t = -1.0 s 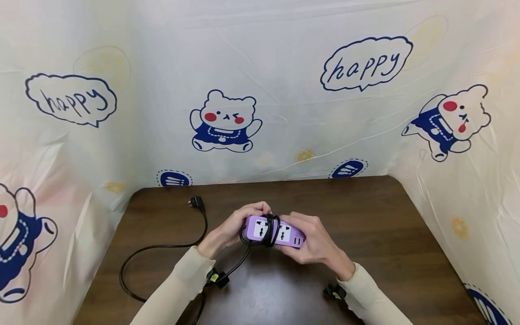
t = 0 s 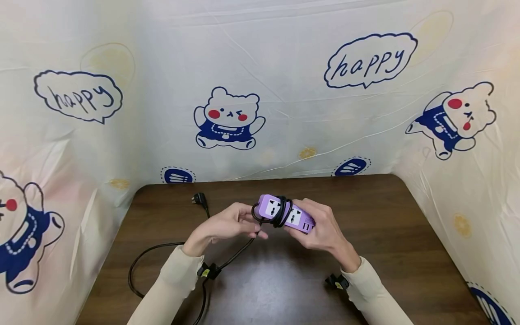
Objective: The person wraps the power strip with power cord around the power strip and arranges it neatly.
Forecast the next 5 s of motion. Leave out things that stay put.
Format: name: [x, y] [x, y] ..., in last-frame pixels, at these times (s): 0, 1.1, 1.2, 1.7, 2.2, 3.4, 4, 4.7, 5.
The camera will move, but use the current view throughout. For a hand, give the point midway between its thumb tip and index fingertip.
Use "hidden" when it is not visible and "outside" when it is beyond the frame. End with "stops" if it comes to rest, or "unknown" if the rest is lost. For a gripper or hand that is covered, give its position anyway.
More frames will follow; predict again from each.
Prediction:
purple power strip with black cord: [285, 213] [292, 205] [292, 204] [292, 209] [290, 213] [284, 221] [276, 237] [273, 245] [272, 248]
left hand: [257, 226] [268, 243] [267, 244] [260, 245] [258, 237] [254, 227] [257, 239] stops
right hand: [282, 217] [288, 211] [288, 212] [287, 216] [286, 220] [280, 227] [271, 242] [267, 250] [266, 252]

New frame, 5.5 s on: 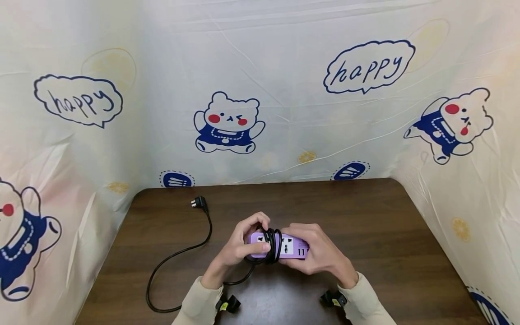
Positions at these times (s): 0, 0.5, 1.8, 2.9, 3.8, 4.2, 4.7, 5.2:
purple power strip with black cord: [278, 246] [283, 236] [300, 212] [290, 217] [274, 237] [269, 244] [265, 254] [264, 263]
left hand: [260, 239] [269, 223] [268, 248] [258, 255] [253, 244] [254, 239] [255, 243] [252, 249]
right hand: [272, 251] [277, 241] [293, 220] [285, 225] [268, 244] [264, 250] [261, 258] [258, 266]

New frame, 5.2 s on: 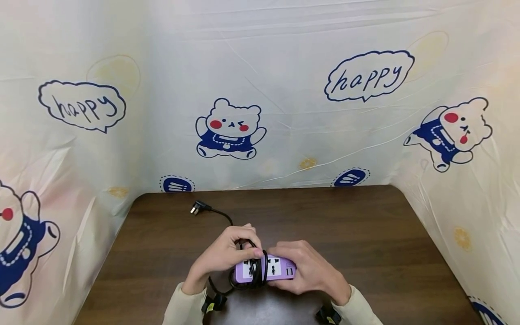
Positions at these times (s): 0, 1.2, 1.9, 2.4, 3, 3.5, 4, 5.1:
purple power strip with black cord: [265, 269] [267, 245] [273, 235] [281, 219] [292, 200] [289, 200] [279, 209] [266, 239]
left hand: [253, 255] [257, 228] [257, 216] [255, 230] [255, 253] [251, 266] [264, 262] [256, 231]
right hand: [259, 273] [262, 252] [267, 241] [274, 227] [283, 209] [282, 209] [273, 218] [261, 245]

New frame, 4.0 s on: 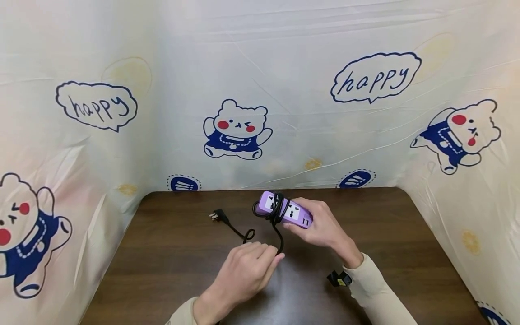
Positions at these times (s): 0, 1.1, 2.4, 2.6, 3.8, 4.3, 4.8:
purple power strip with black cord: [284, 209] [272, 238] [265, 246] [265, 248] [276, 238] [278, 233] [278, 226]
left hand: [269, 260] [262, 230] [259, 230] [259, 230] [258, 221] unknown
right hand: [279, 217] [267, 244] [265, 250] [268, 251] [274, 241] [276, 238] [276, 232]

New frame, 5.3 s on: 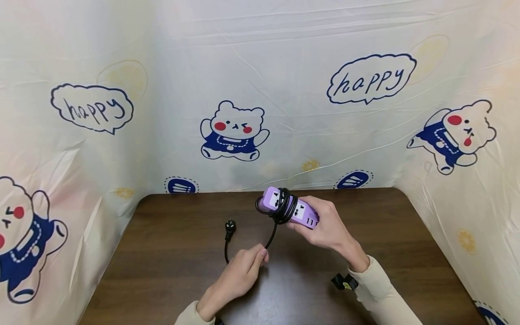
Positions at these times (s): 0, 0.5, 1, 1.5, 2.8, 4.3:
purple power strip with black cord: [289, 208] [286, 211] [283, 218] [281, 222] [269, 238] [265, 253]
left hand: [259, 257] [253, 264] [249, 261] [254, 255] [242, 245] [252, 233]
right hand: [284, 217] [283, 218] [278, 225] [277, 230] [265, 246] [264, 258]

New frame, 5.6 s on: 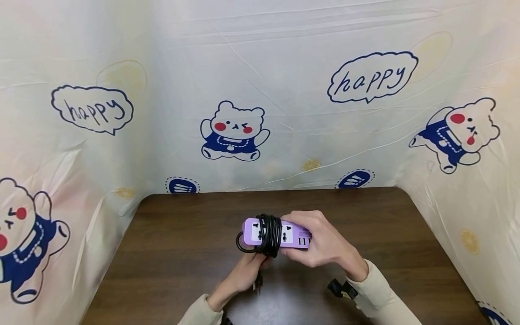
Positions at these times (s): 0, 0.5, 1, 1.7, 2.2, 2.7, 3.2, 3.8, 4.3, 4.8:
purple power strip with black cord: [276, 234] [276, 231] [278, 229] [280, 225] [282, 224] [273, 233] [265, 245] [264, 252] stops
left hand: [259, 256] [268, 266] [271, 277] [267, 285] [260, 272] [258, 279] [266, 265] [268, 242] [265, 225] [266, 228]
right hand: [272, 239] [273, 237] [274, 236] [277, 231] [279, 230] [270, 240] [262, 251] [257, 260] [259, 254] [261, 250]

